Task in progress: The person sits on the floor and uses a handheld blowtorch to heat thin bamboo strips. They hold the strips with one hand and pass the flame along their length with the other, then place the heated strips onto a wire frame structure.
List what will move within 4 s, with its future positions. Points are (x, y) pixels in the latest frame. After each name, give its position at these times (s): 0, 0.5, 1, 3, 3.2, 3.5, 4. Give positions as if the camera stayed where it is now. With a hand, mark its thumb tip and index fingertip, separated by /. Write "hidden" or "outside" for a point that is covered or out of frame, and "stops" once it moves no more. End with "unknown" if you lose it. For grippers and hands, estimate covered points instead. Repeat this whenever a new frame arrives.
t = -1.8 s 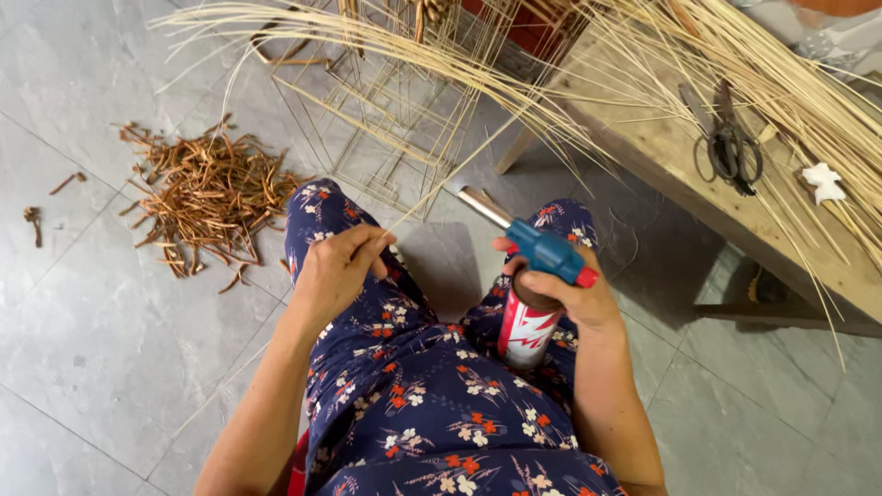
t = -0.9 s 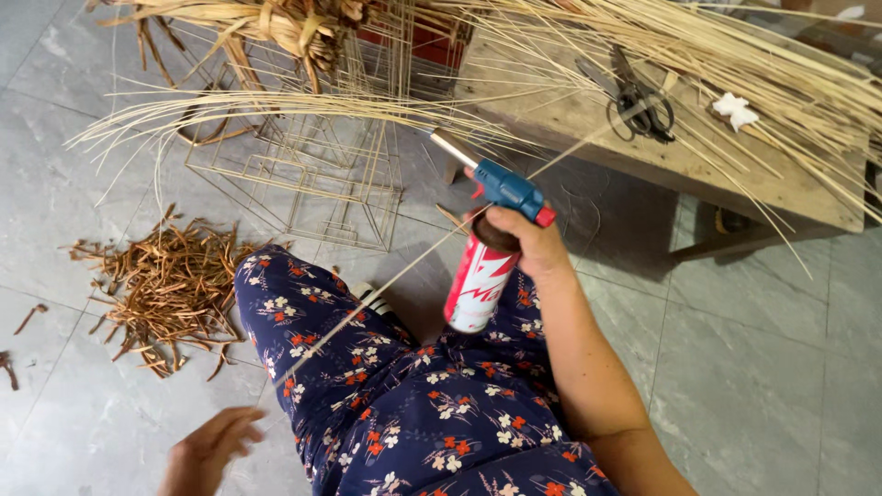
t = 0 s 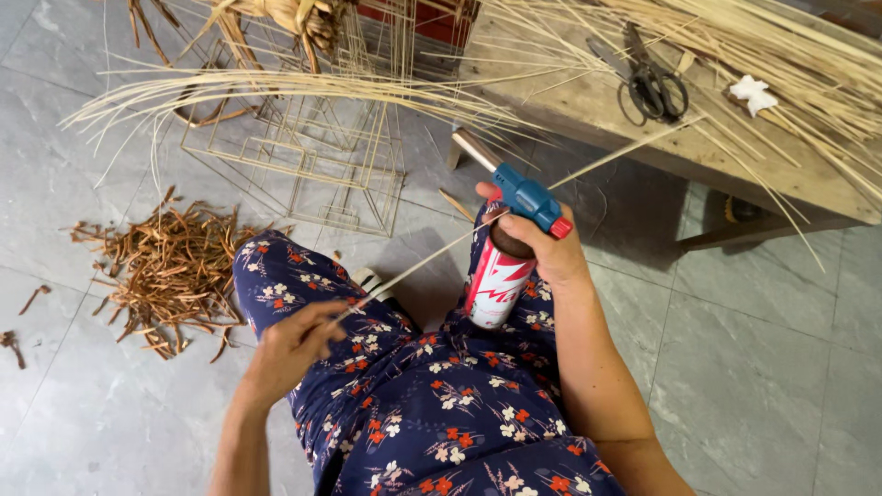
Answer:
blue blowtorch with red and white gas canister: (510, 244) (488, 260) (490, 264) (501, 246) (493, 227) (499, 222) (506, 224)
thin bamboo strip: (462, 238) (412, 262) (336, 324) outside outside outside hidden
left hand: (334, 322)/(346, 305) (394, 276)/(401, 269) (438, 267)/(443, 254) outside unknown
right hand: (505, 222)/(496, 184) (478, 247)/(467, 213) (482, 253)/(467, 215) (499, 230)/(472, 201) (481, 207)/(461, 189) (491, 206)/(472, 186) (500, 211)/(487, 190)

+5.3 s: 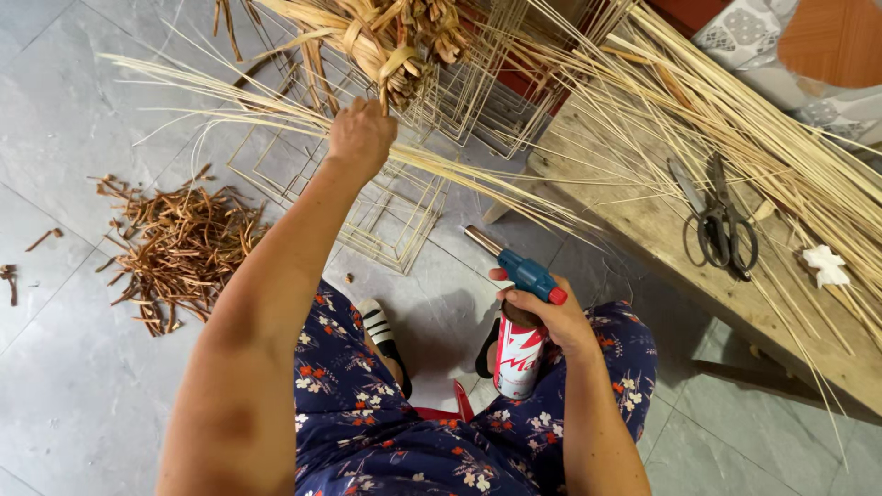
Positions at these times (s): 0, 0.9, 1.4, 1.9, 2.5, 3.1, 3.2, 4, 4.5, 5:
blue blowtorch with red and white gas canister: (522, 313) (524, 308) (532, 308) (557, 321) (553, 457) (576, 428) (582, 425) (626, 411) (651, 390) (653, 384)
thin bamboo strip: hidden outside (485, 18) (592, 73) (436, 318) (424, 321) (425, 325) (446, 316) (443, 317) (439, 320)
left hand: (379, 141)/(384, 137) (401, 9)/(426, 7) unknown
right hand: (510, 296)/(503, 267) (512, 289)/(506, 264) (525, 290)/(516, 262) (563, 302)/(552, 263) (557, 463)/(541, 395) (584, 425)/(578, 361) (590, 422)/(583, 356) (644, 411)/(645, 339) (680, 388)/(682, 320) (680, 378)/(684, 311)

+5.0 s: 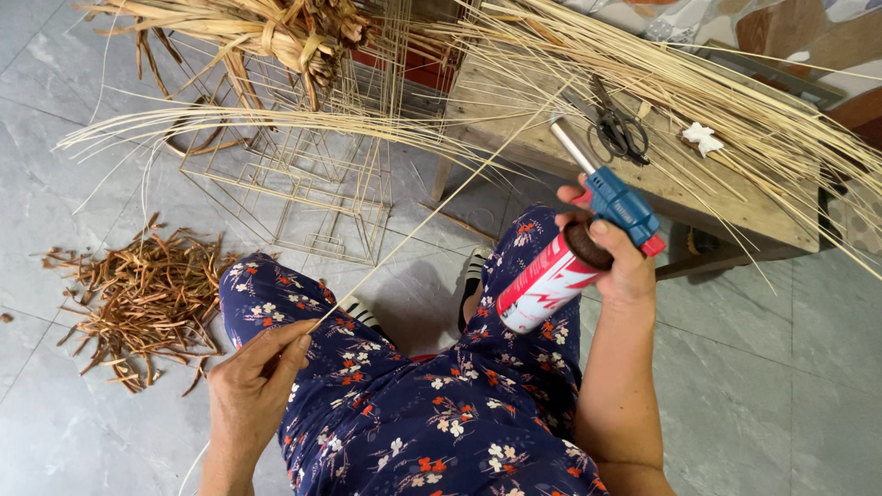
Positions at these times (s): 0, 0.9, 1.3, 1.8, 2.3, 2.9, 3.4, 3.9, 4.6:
blue blowtorch with red and white gas canister: (583, 247) (511, 318) (508, 318) (501, 283) (520, 284) (514, 279) (508, 283) (494, 293) (513, 285)
thin bamboo strip: (393, 251) (367, 265) (375, 251) (409, 265) (347, 284) (350, 281) (348, 286) (377, 279) (374, 267)
left hand: (305, 341)/(307, 320) (310, 325)/(313, 309) (338, 295)/(338, 284) (396, 281)/(397, 266) (336, 296)/(336, 290) (339, 296)/(340, 289) (339, 300)/(342, 294) (369, 289)/(371, 282) (354, 291)/(355, 285)
right hand: (597, 228)/(589, 181) (511, 321)/(484, 278) (508, 317)/(482, 272) (513, 274)/(485, 219) (526, 274)/(498, 230) (509, 260)/(496, 222) (506, 268)/(486, 232) (497, 283)/(472, 243) (513, 275)/(490, 236)

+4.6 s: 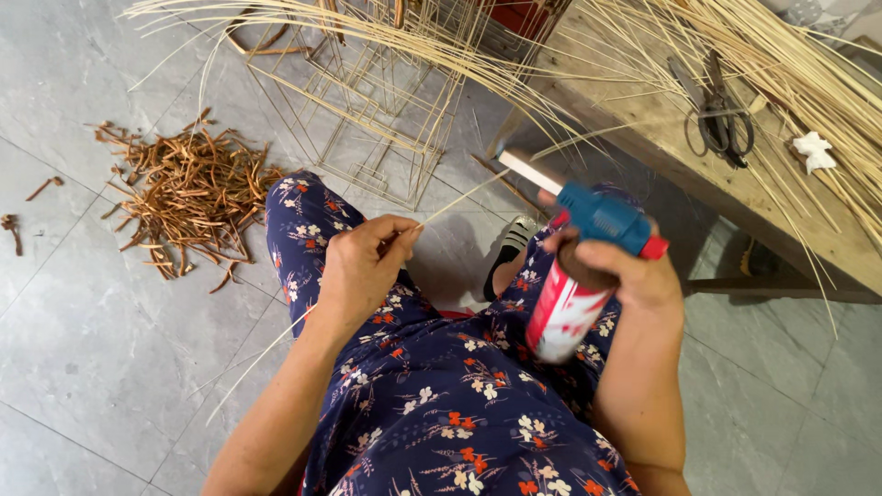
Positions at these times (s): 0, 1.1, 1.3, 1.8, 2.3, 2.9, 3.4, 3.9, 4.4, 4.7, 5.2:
blue blowtorch with red and white gas canister: (583, 266) (594, 250) (569, 260) (607, 221) (548, 286) (584, 259) (605, 240) (527, 267) (694, 229) (615, 227) (556, 285)
thin bamboo strip: (438, 214) (427, 220) (444, 222) (468, 206) (458, 177) (446, 183) (446, 185) (459, 207) (511, 203) (467, 188) (459, 167)
left hand: (414, 233)/(414, 227) (413, 232)/(413, 226) (430, 235)/(431, 230) (397, 248)/(399, 242) (398, 223)/(400, 218) (394, 226)/(394, 222) (392, 229)/(392, 225) (411, 239)/(411, 233) (396, 246)/(401, 239) (398, 237)/(401, 235) (389, 228)/(391, 225)
right hand: (587, 254)/(569, 209) (609, 220)/(599, 190) (582, 244)/(565, 196) (625, 204)/(616, 143) (545, 277)/(523, 228) (595, 242)/(571, 192) (620, 217)/(603, 171) (532, 262)/(504, 207) (718, 223)/(727, 136) (626, 211)/(616, 165) (552, 277)/(531, 231)

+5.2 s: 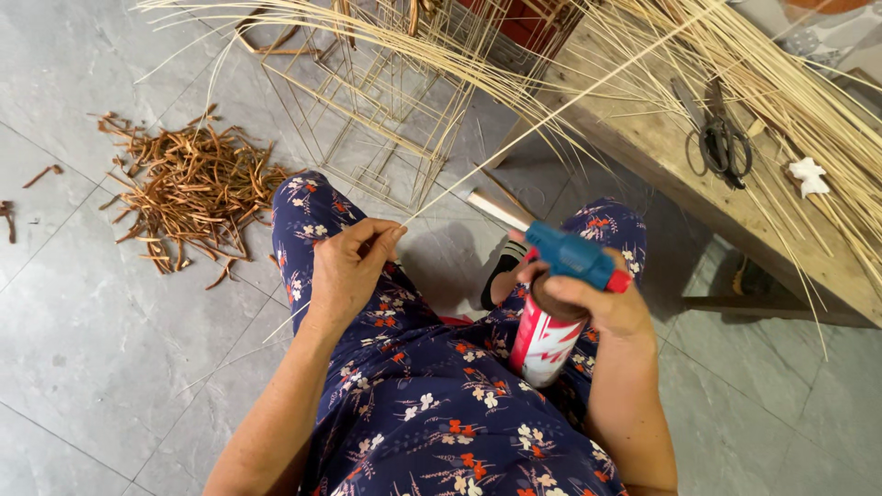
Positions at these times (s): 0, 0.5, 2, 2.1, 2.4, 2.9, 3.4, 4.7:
blue blowtorch with red and white gas canister: (560, 295) (602, 266) (834, 273) (811, 239) (616, 247) (557, 277) (585, 258) (550, 233)
thin bamboo strip: (469, 175) (465, 175) (542, 228) (508, 218) (456, 195) (457, 186) (452, 192) (440, 213)
left hand: (397, 232)/(398, 228) (397, 233)/(399, 229) (448, 261)/(451, 254) (442, 250)/(446, 243) (424, 221)/(424, 219) (415, 217)/(415, 212) (410, 223)/(410, 218) (397, 241)/(400, 238)
right hand: (557, 287)/(537, 241) (612, 251)/(601, 198) (796, 282)/(842, 191) (801, 240)/(807, 177) (627, 237)/(603, 191) (553, 262)/(537, 230) (591, 235)/(582, 198) (561, 216)/(545, 167)

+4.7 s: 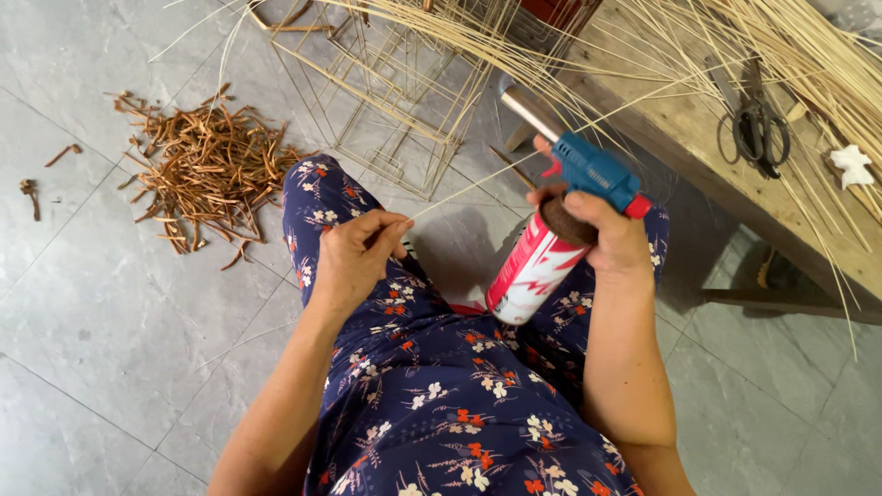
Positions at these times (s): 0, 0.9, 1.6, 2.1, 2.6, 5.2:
blue blowtorch with red and white gas canister: (562, 220) (565, 259) (546, 207) (556, 204) (554, 222) (647, 158)
thin bamboo strip: (448, 198) (445, 170) (479, 190) (484, 199) (415, 242) outside
left hand: (404, 227)/(407, 224) (392, 209)/(397, 205) (333, 260)/(337, 249) (287, 293)/(286, 283) (503, 206)/(503, 171) outside
right hand: (575, 202)/(559, 150) (567, 244)/(552, 198) (549, 184)/(538, 152) (556, 186)/(547, 153) (556, 208)/(538, 174) (668, 143)/(646, 110)

